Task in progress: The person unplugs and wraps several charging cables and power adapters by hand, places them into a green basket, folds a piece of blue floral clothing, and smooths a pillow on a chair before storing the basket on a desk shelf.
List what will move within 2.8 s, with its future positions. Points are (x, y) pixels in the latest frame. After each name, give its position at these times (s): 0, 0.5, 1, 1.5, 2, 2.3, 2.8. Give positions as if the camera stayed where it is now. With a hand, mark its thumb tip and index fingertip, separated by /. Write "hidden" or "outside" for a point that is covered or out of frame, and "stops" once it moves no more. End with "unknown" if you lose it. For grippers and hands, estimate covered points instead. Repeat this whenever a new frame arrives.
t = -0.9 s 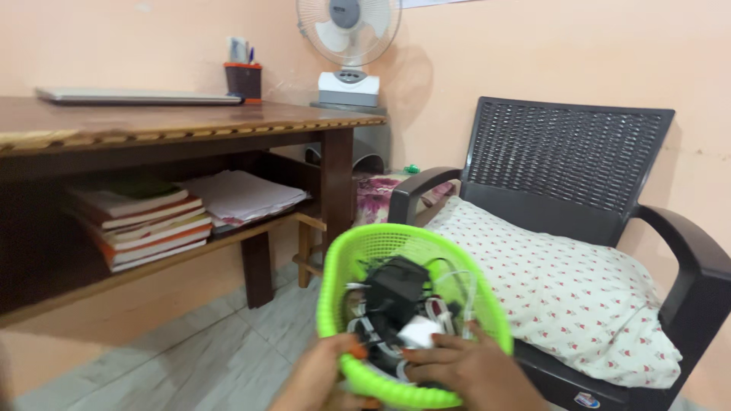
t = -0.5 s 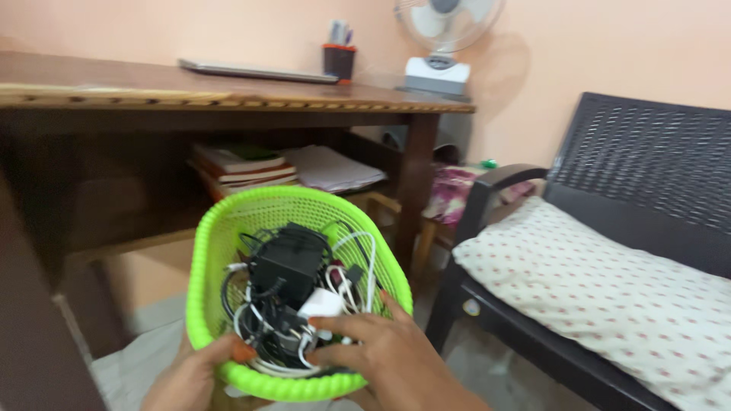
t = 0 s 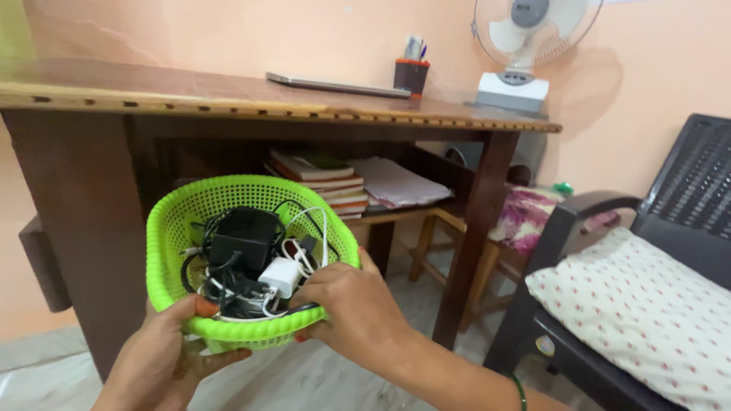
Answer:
green plastic basket with cables and chargers: (251, 263) (218, 202) (221, 194) (235, 182) (231, 183) (230, 186) (225, 181)
left hand: (196, 295)/(217, 302) (182, 222)/(191, 225) (238, 217)/(140, 207) (272, 224)/(203, 188) (256, 230)/(198, 192) (256, 234)/(182, 198) (236, 234)/(173, 208)
right hand: (302, 339)/(299, 310) (268, 252)/(263, 230) (269, 229)/(274, 181) (279, 235)/(284, 201) (284, 221)/(280, 187) (279, 208)/(272, 186) (272, 189)/(253, 176)

